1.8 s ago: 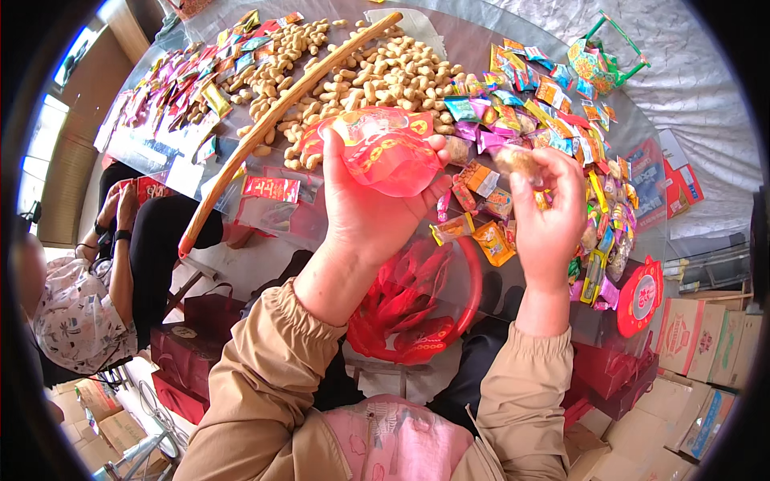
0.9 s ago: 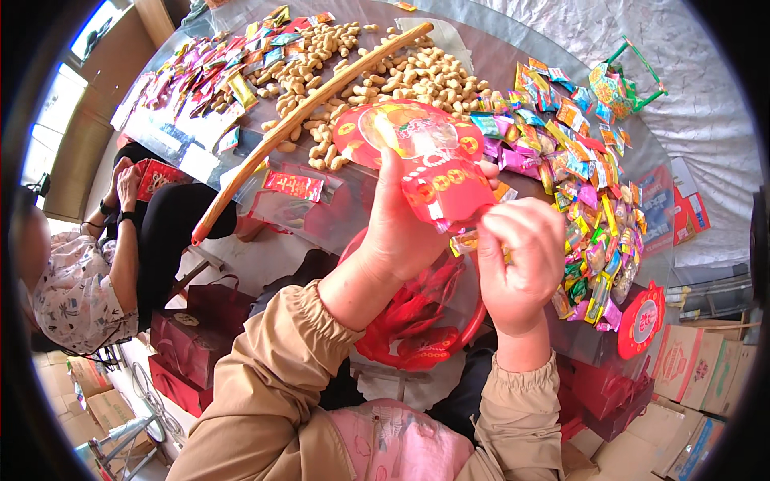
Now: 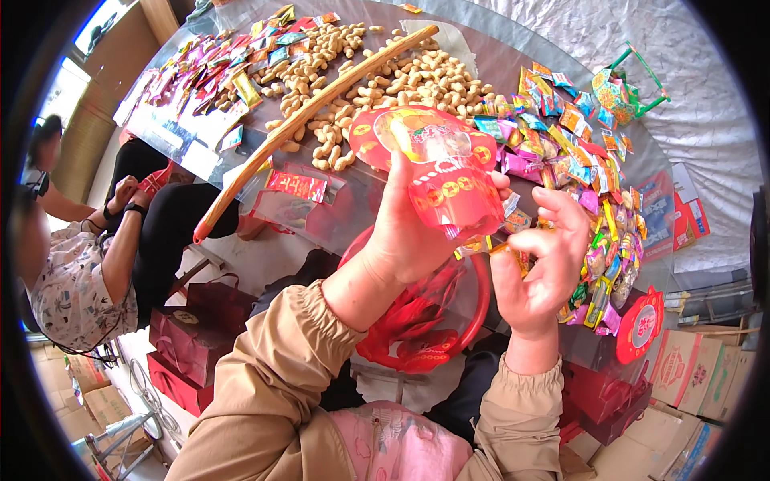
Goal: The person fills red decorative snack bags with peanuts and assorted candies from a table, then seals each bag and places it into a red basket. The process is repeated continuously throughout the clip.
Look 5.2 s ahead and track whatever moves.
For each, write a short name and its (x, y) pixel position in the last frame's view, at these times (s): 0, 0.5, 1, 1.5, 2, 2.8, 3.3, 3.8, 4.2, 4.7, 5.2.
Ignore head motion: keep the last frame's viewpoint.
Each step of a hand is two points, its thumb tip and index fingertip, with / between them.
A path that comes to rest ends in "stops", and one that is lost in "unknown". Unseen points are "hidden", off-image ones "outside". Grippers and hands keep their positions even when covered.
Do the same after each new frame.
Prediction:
red decorative snack bag with clear window: (433, 160) (434, 160) (444, 166) (443, 171) (445, 169) (454, 167) (460, 161) (469, 172) (463, 176) (460, 177) (453, 180)
left hand: (381, 144)/(481, 148) (384, 146)/(483, 146) (427, 160)/(505, 182) (442, 174)/(509, 186) (454, 177)/(510, 192) (479, 193)/(518, 192) (488, 195)/(508, 165) (493, 195)/(519, 188) (481, 199)/(513, 186) (476, 207)/(510, 191) (465, 200)/(500, 187)
right hand: (479, 250)/(509, 215) (460, 237)/(500, 200) (433, 265)/(472, 191) (443, 258)/(487, 178) (438, 259)/(473, 188) (454, 272)/(495, 174) (472, 273)/(484, 186) (506, 243)/(500, 181) (492, 224)/(503, 173) (479, 236)/(498, 180) (485, 234)/(496, 182)

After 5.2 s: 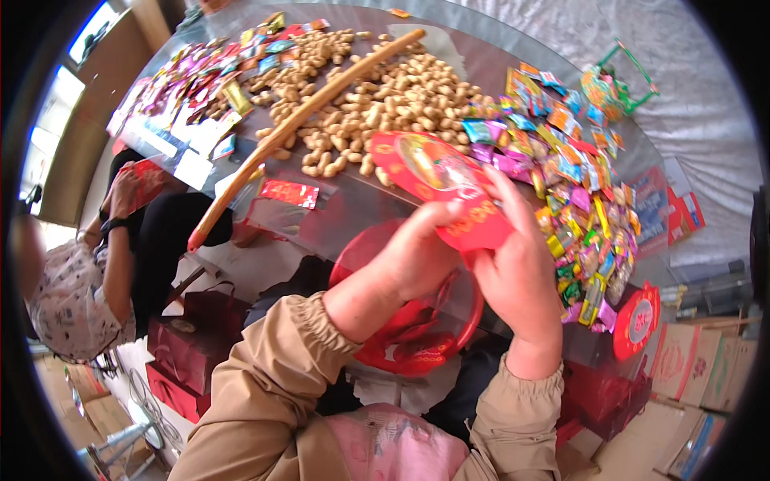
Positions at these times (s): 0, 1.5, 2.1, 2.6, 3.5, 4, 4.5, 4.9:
red decorative snack bag with clear window: (442, 183) (421, 169) (431, 174) (454, 179) (452, 181) (454, 188) (463, 202) (471, 202)
long yellow wrapped candy: (602, 214) (601, 214) (508, 240) hidden hidden hidden hidden hidden
left hand: (453, 202)/(489, 188) (395, 156)/(453, 159) (403, 154)/(469, 162) (441, 191)/(505, 197) (458, 221)/(506, 206) (456, 232)/(506, 217) (485, 259)/(514, 237) (488, 264)/(513, 244)
right hand: (475, 236)/(484, 183) (594, 232)/(600, 226) (529, 256)/(537, 248) (477, 265)/(479, 258) (486, 244)/(504, 198) (491, 254)/(510, 247) (491, 240)/(513, 226) (487, 241)/(509, 223)

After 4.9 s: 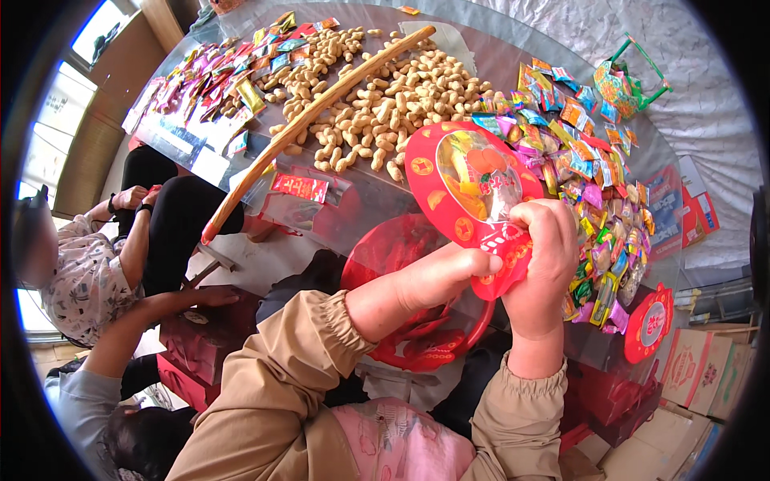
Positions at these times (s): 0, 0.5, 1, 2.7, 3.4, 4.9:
red decorative snack bag with clear window: (478, 195) (480, 197) (479, 194) (462, 184) (471, 182) (456, 156)
left hand: (494, 258)/(522, 240) (498, 270)/(522, 255) (497, 271)/(521, 250) (465, 203)/(478, 197) (495, 216)/(496, 196) (465, 183)/(467, 162)
right hand: (493, 235)/(516, 216) (499, 234)/(523, 228) (510, 230)/(520, 229) (489, 218)/(491, 210) (500, 222)/(509, 227) (502, 206)/(507, 190)

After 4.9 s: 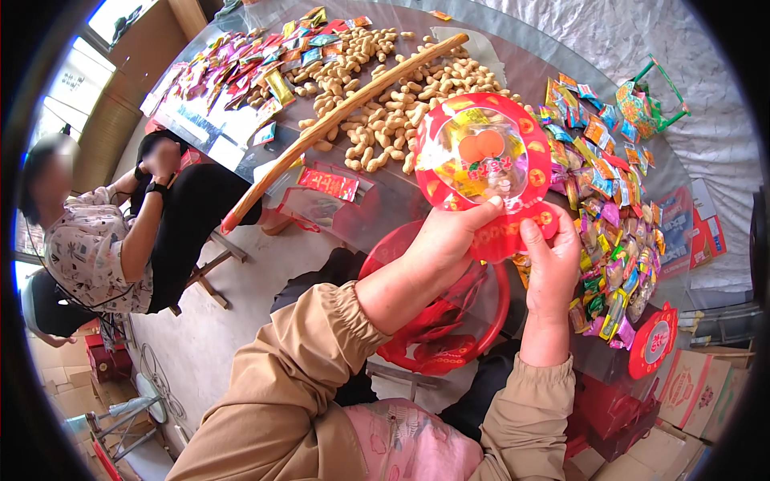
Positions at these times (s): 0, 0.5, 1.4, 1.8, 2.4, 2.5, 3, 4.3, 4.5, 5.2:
red decorative snack bag with clear window: (486, 166) (510, 171) (528, 198) (524, 184) (526, 215) (523, 215) (531, 215) (478, 334) (485, 348) (486, 310)
left hand: (494, 193)/(495, 173) (478, 173)/(483, 151) (498, 187)/(496, 163) (487, 178)/(490, 155) (503, 195)/(499, 181) (498, 188)/(497, 192) (497, 180)/(503, 192) (441, 144)/(471, 165) (444, 142)/(474, 163) (438, 132)/(471, 155)
right hand: (527, 217)/(532, 202) (560, 217)/(563, 192) (570, 222)/(578, 197) (555, 218)/(571, 191) (556, 212)/(556, 195) (553, 213)/(553, 195) (562, 213)/(559, 196) (501, 329)/(499, 313) (507, 357)/(505, 350) (492, 316)/(497, 307)

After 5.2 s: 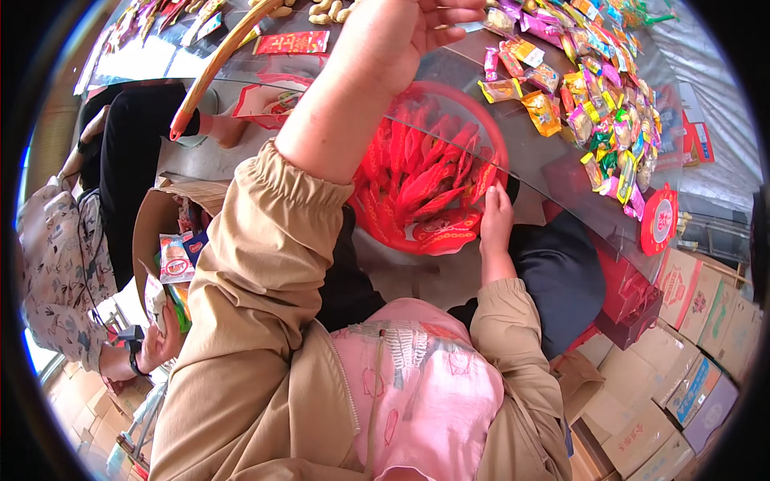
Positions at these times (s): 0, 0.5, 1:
red decorative snack bag with clear window: (482, 183) (488, 174) (505, 221)
left hand: outside (486, 43)/(488, 65) (477, 221)/(468, 184)
right hand: (491, 188)/(493, 179) (505, 183)/(504, 174) (565, 218)/(547, 199)

